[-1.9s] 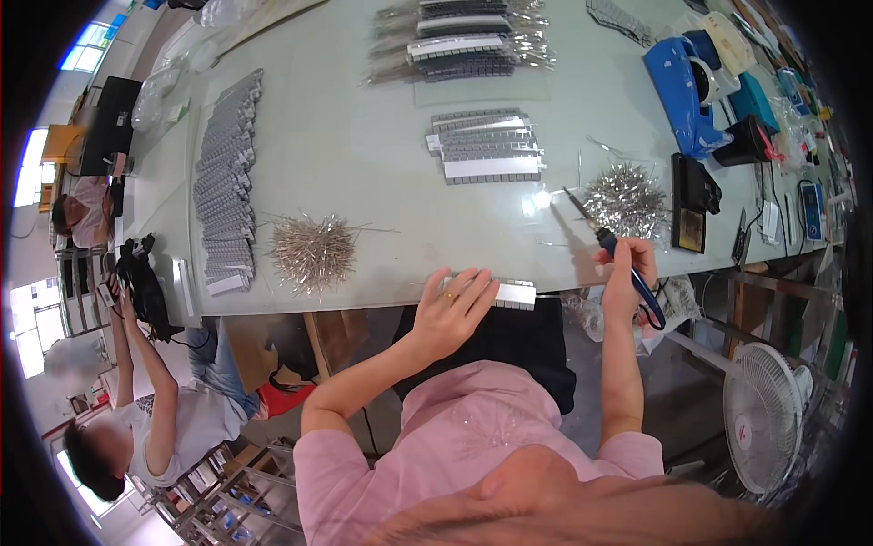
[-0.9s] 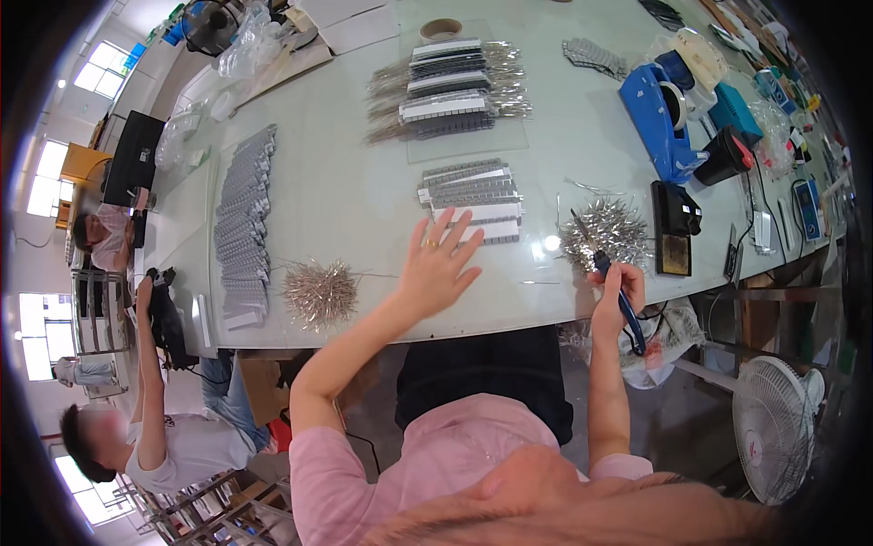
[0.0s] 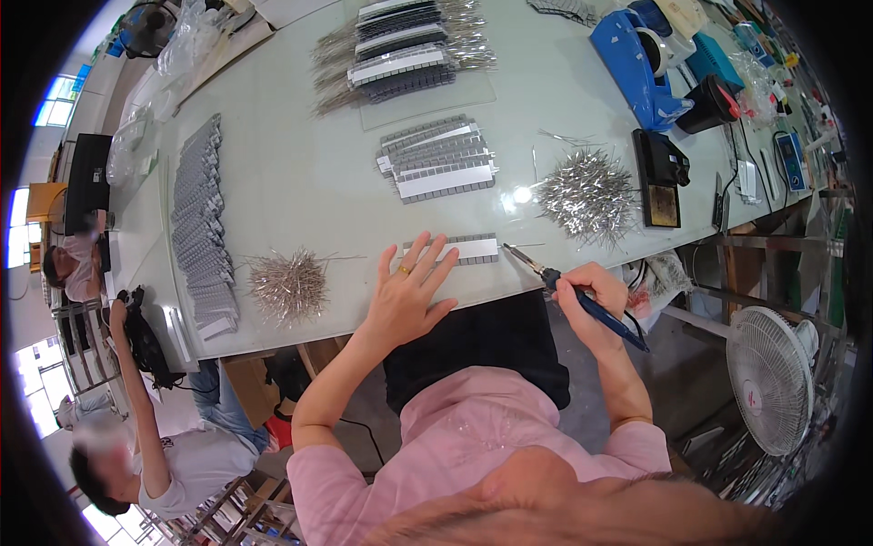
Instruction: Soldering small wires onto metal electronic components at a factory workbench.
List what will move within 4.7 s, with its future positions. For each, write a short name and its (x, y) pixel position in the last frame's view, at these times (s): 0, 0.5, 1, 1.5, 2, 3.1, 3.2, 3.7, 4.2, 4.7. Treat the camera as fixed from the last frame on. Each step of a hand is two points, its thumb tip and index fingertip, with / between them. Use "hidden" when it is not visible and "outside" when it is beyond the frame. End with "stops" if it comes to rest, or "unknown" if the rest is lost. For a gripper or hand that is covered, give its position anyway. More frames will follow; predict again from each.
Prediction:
blue-handled soldering iron: (566, 287) (558, 292) (587, 267) (570, 287) (565, 293) (534, 299) (529, 298) (473, 303) (457, 301) (490, 288)
thin silver wire: (344, 258) (344, 258) (344, 258) (344, 258) (344, 258) (359, 267) (365, 270) (388, 276) (392, 274) (380, 276)
left hand: (451, 300)/(455, 252) (451, 301)/(454, 253) (461, 305)/(459, 258) (460, 305)/(459, 262) (459, 307)/(458, 264) (390, 300)/(366, 265) (394, 304)/(371, 269) (410, 308)/(391, 274) (412, 310)/(394, 274) (447, 332)/(439, 310)
right hand: (560, 280)/(566, 280) (550, 286)/(558, 283) (582, 260)/(585, 260) (564, 284)/(568, 281) (559, 290)/(563, 287) (530, 297)/(535, 291) (522, 299)/(528, 292) (466, 305)/(470, 296) (450, 299)/(454, 294) (484, 288)/(486, 279)

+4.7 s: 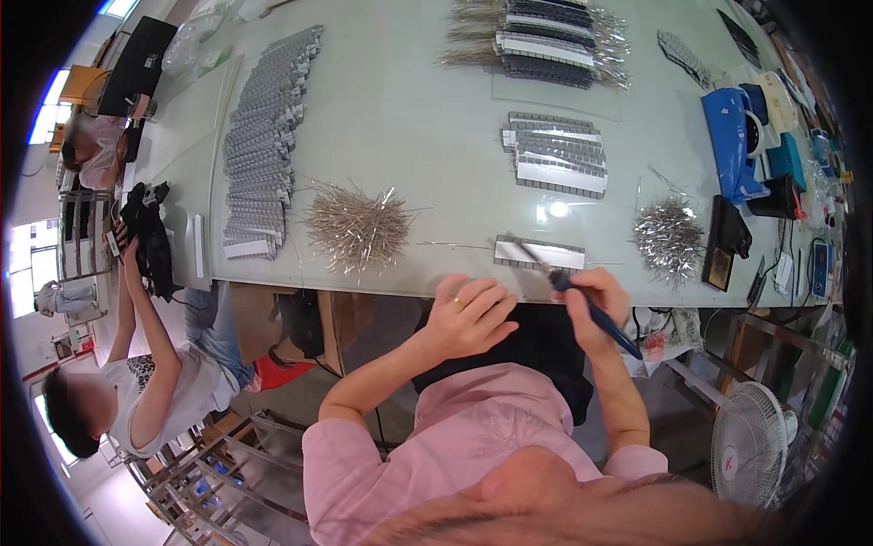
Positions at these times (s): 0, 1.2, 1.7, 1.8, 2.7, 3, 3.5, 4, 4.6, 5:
blue-handled soldering iron: (573, 291) (653, 265) (656, 268) (655, 271) (660, 299) (632, 320) (624, 312) (617, 316) (616, 306) (564, 301)
grey cell strip with white band: (539, 255) (546, 46) stops
grey cell strip with white band: (561, 177) (561, 177) (552, 218) (542, 244) (542, 249) (533, 249) (534, 249) stops
left hand: (511, 321)/(514, 298) (530, 47)/(541, 35) (526, 261)/(542, 217) (516, 285)/(533, 241) (562, 303)/(577, 260) (525, 294)/(539, 255) (528, 296)/(542, 257) (528, 298)/(541, 258) (474, 282)/(465, 243) (481, 286)/(470, 250)
right hand: (567, 289)/(572, 281) (654, 259)/(657, 254) (656, 263)/(661, 257) (654, 264)/(663, 256) (664, 298)/(677, 289) (630, 313)/(636, 312) (617, 305)/(625, 303) (608, 312)/(619, 309) (613, 303)/(616, 298) (555, 299)/(564, 294)

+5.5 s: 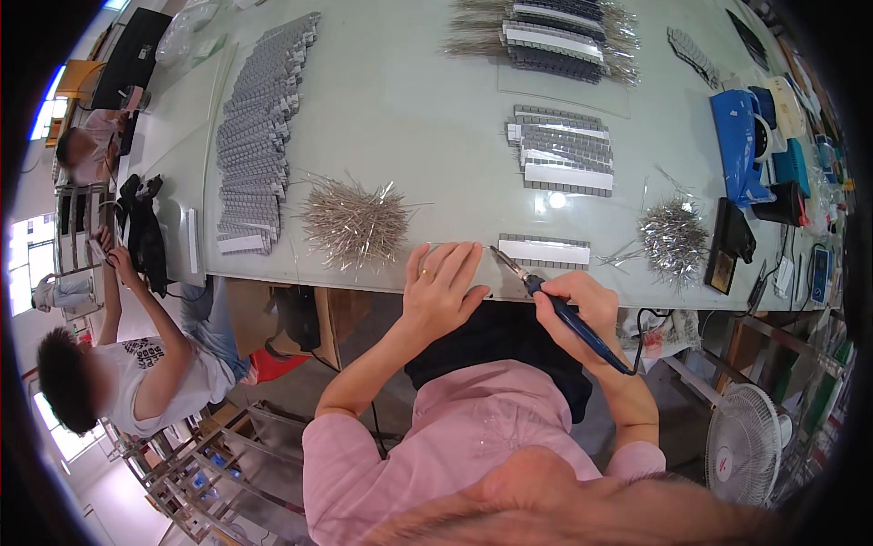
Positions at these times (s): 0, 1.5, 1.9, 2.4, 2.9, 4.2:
blue-handled soldering iron: (550, 295) (660, 277) (663, 275) (658, 279) (606, 296) (653, 272)
grey cell strip with white band: (543, 251) (546, 294) (563, 40) (555, 45) stops
grey cell strip with white band: (567, 177) (567, 177) (567, 177) (570, 182) (543, 250) (564, 224)
grey cell strip with white band: hidden hidden hidden hidden (548, 238) (572, 213)
left hand: (483, 285)/(476, 247) (535, 297)/(549, 284) (550, 44)/(566, 34) (544, 215)/(564, 178) (517, 291)/(538, 252) (549, 216)/(554, 192)
right hand: (541, 297)/(549, 289) (660, 271)/(674, 260) (662, 272)/(676, 267) (654, 274)/(669, 268) (588, 294)/(609, 289) (638, 273)/(659, 267)

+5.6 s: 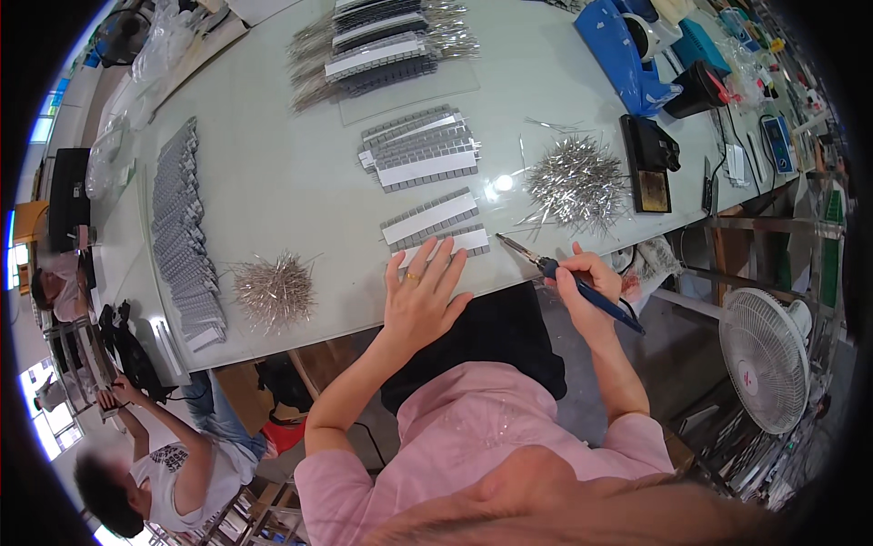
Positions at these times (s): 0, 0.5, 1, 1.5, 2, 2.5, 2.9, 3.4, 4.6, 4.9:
blue-handled soldering iron: (563, 276) (573, 278) (563, 275) (569, 269) (584, 280) (494, 285) (470, 289) (453, 295) (568, 242) (585, 216)
grey cell strip with white band: hidden hidden hidden (449, 247) (449, 246) (449, 246) (449, 246) (449, 246) (464, 281) (404, 237)
right hand: (558, 270)/(563, 268) (570, 272)/(574, 271) (559, 268)/(563, 267) (563, 262)/(567, 263) (580, 274)/(582, 273) (489, 282)/(492, 275) (464, 288)/(467, 281) (448, 290)/(452, 285) (563, 232)/(566, 228) (585, 210)/(586, 202)

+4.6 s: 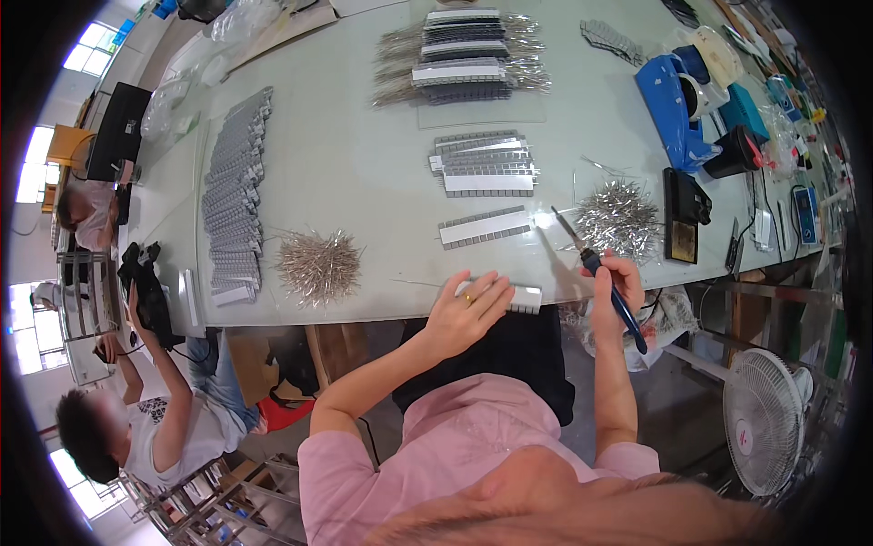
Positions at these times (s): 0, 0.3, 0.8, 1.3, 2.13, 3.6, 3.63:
blue-handled soldering iron: (602, 276) (620, 257) (612, 257) (589, 257) (600, 311) (578, 324) (579, 322)
grey cell strip with white band: (502, 295) (459, 241) (467, 73) (459, 73) stops
grey cell strip with white band: (484, 227) (484, 227) (484, 227) (489, 255) (490, 264) stops
left hand: (499, 314)/(507, 286) (478, 252)/(494, 237) (461, 87)/(470, 65) (485, 295)/(487, 256) (485, 305)/(493, 267) (480, 306)/(488, 268) (478, 307)/(486, 269)
right hand: (599, 266)/(602, 264) (621, 251)/(623, 244) (613, 253)/(616, 245) (575, 260)/(593, 244) (598, 306)/(604, 303) (576, 315)/(583, 311) (575, 316)/(582, 312)

